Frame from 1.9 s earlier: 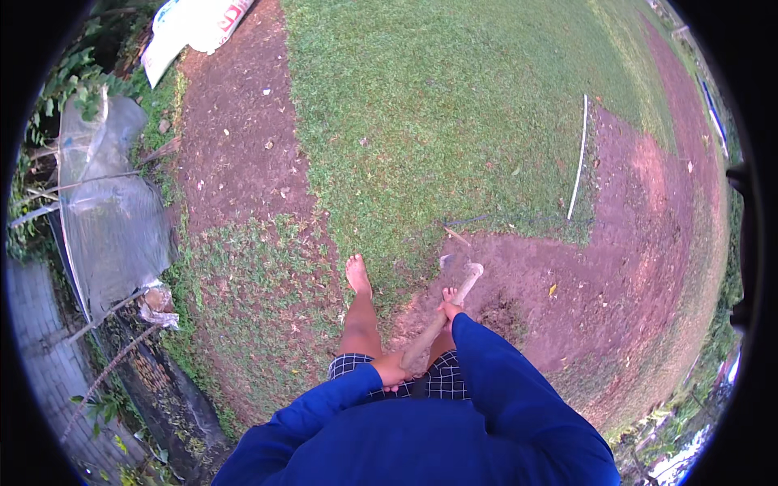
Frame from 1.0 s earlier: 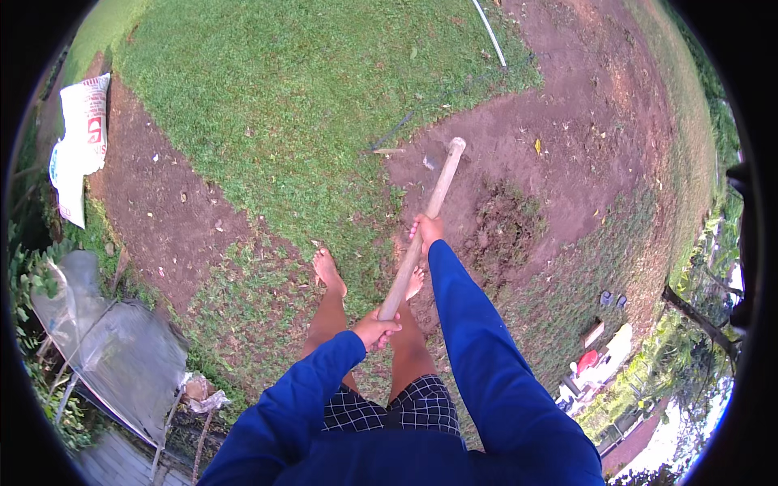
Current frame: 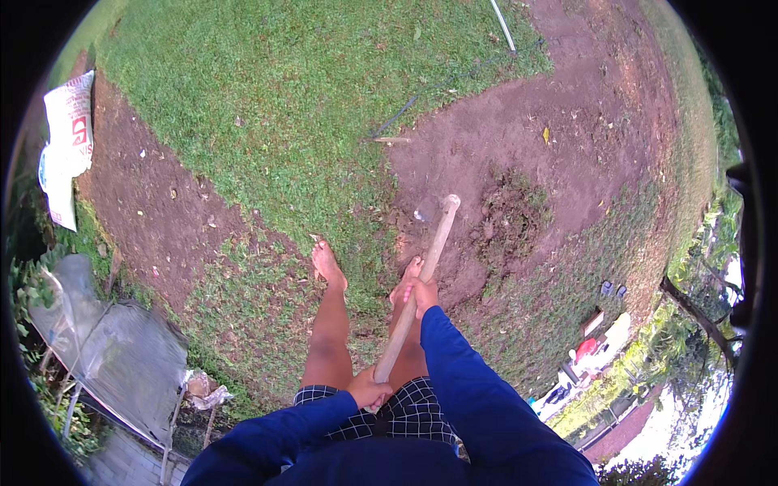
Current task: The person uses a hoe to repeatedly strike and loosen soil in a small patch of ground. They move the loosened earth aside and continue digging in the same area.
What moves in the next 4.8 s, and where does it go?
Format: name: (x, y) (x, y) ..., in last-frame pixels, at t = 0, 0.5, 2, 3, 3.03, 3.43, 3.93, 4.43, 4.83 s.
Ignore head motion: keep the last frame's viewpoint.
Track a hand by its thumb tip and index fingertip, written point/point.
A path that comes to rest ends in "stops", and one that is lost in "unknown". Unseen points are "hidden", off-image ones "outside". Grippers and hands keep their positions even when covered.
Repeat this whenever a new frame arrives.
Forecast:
wooden-handled hoe: (428, 270) (397, 266) (418, 265) (373, 205) (364, 220) (424, 196) (383, 254) (331, 254) (410, 223)
left hand: (391, 389)/(387, 380) (373, 380)/(369, 376) (363, 385)/(359, 382) (328, 310)/(326, 302) (322, 324)/(322, 316) (328, 296)/(330, 287) (319, 378)/(318, 367) (289, 367)/(285, 359) (328, 325)/(325, 320)
right hand: (410, 278)/(413, 280) (379, 283)/(380, 287) (393, 284)/(396, 287) (366, 216)/(365, 220) (348, 229)/(349, 233) (399, 202)/(401, 205) (358, 274)/(360, 278) (316, 266)/(315, 269) (389, 234)/(393, 236)

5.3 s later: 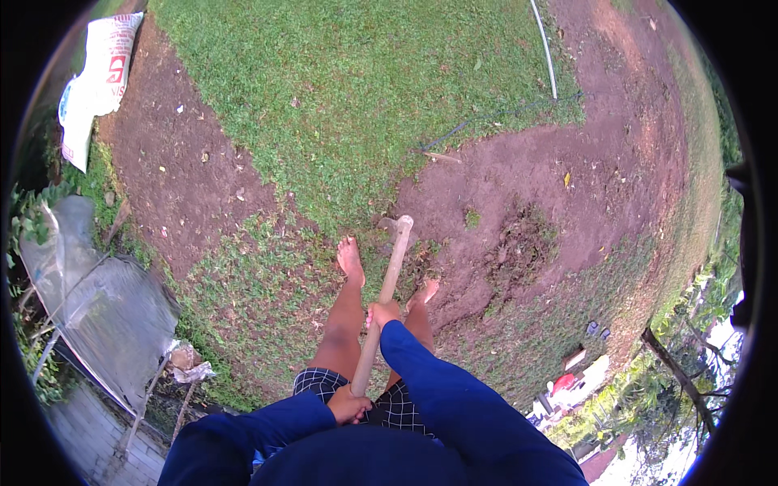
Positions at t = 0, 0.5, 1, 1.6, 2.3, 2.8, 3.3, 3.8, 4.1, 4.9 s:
wooden-handled hoe: (388, 289) (479, 305) (427, 260) (422, 240) (415, 272) (431, 257) (433, 303) (430, 340) (434, 299) (501, 293)
left hand: (368, 405)/(363, 401) (407, 402)/(405, 395) (450, 355)/(443, 353) (445, 349)/(438, 345) (449, 358)/(445, 356) (446, 364)/(441, 361) (450, 402)/(447, 397) (458, 426)/(454, 424) (439, 401)/(435, 396) (456, 378)/(455, 372)
right hand: (372, 304)/(373, 306) (456, 299)/(458, 303) (416, 267)/(418, 271) (414, 258)/(416, 262) (411, 283)/(413, 285) (423, 275)/(427, 274) (426, 318)/(429, 318) (428, 354)/(430, 355) (423, 317)/(428, 315) (473, 316)/(477, 314)

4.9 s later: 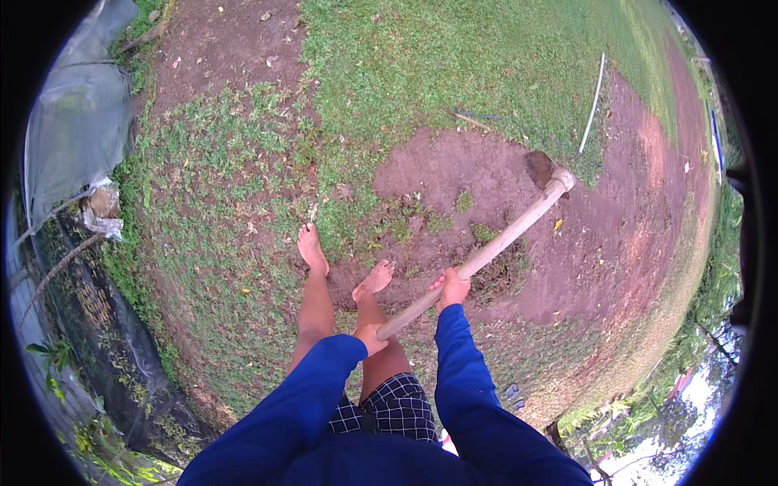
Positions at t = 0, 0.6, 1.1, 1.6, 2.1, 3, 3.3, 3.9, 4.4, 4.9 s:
wooden-handled hoe: (486, 254) (402, 248) (405, 264) (413, 198) (433, 223) (411, 206) (387, 287) (376, 267) (421, 225) (379, 293)
left hand: (388, 342)/(390, 334) (396, 355)/(390, 351) (420, 364)/(415, 364) (394, 316)/(389, 318) (393, 350)/(388, 351) (391, 324)/(385, 323) (382, 397)/(377, 393) (378, 359)/(373, 359) (349, 331)/(345, 326) (335, 401)/(335, 388)
right hand: (444, 268)/(449, 268) (386, 264)/(387, 267) (396, 281)/(398, 283) (396, 218)/(399, 220) (408, 248)/(414, 248) (395, 223)/(396, 226) (375, 305)/(377, 307) (368, 277)/(369, 280) (391, 239)/(399, 236) (358, 312)/(360, 313)

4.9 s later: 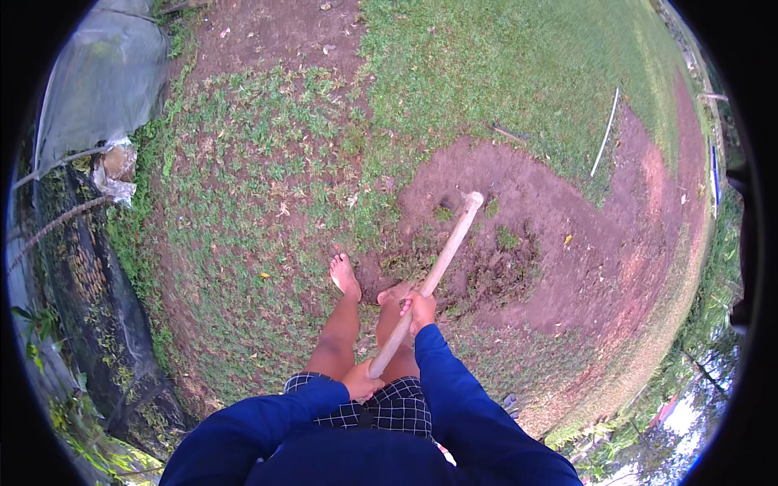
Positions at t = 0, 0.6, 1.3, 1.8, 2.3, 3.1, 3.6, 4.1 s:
wooden-handled hoe: (436, 275) (409, 282) (391, 273) (395, 242) (450, 233) (441, 215) (407, 267) (379, 272)
left hand: (383, 384)/(382, 371) (385, 386)/(380, 383) (370, 385)/(367, 380) (372, 337)/(368, 334) (382, 342)/(380, 338) (386, 322)/(382, 320) (379, 380)/(376, 378) (363, 377)/(358, 372)
right hand: (410, 293)/(413, 294) (389, 302)/(390, 305) (374, 295)/(376, 296) (380, 259)/(381, 263) (421, 253)/(424, 255) (416, 232)/(416, 235) (389, 285)/(389, 290) (364, 293)/(365, 297)

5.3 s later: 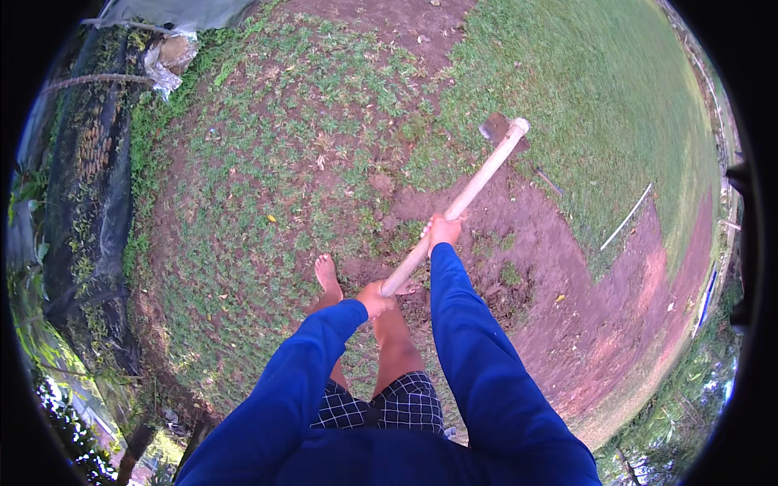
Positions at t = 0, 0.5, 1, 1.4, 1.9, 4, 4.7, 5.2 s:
wooden-handled hoe: (464, 200) (410, 286) (381, 285) (437, 229) (393, 284) (522, 212) (568, 183) (564, 181)
left hand: (394, 305)/(392, 299) (358, 395)/(355, 391) (364, 381)/(361, 382) (368, 324)/(364, 320) (342, 384)/(340, 376) (503, 187)/(493, 171) (565, 146)/(556, 139) (546, 141)/(543, 139)
right hand: (435, 213)/(436, 218) (384, 307)/(386, 311) (369, 302)/(369, 303) (410, 243)/(412, 247) (370, 301)/(371, 304) (478, 194)/(479, 196) (537, 167)/(537, 169) (549, 171)/(549, 170)

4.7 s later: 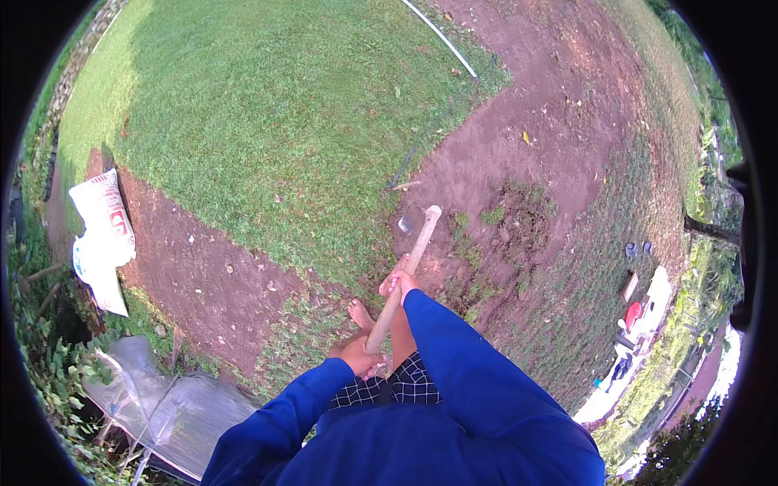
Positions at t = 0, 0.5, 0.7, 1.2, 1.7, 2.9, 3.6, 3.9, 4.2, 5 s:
wooden-handled hoe: (411, 266) (405, 214) (402, 234) (385, 236) (452, 227) (387, 227) (389, 240) (398, 256) (407, 230) (428, 244)
left hand: (386, 358)/(379, 350) (372, 288)/(369, 282) (362, 315)/(360, 309) (343, 307)/(339, 304) (374, 296)/(376, 287) (345, 297)/(342, 294) (351, 312)/(350, 308) (352, 339)/(352, 336) (353, 311)/(352, 307) (377, 326)/(376, 318)
right hand: (395, 273)/(396, 275) (395, 221)/(394, 224) (387, 243)/(388, 246) (372, 244)/(372, 247) (434, 230)/(434, 232) (374, 240)/(374, 243) (380, 252)/(379, 254) (382, 269)/(381, 273) (388, 246)/(388, 249) (411, 255)/(412, 258)

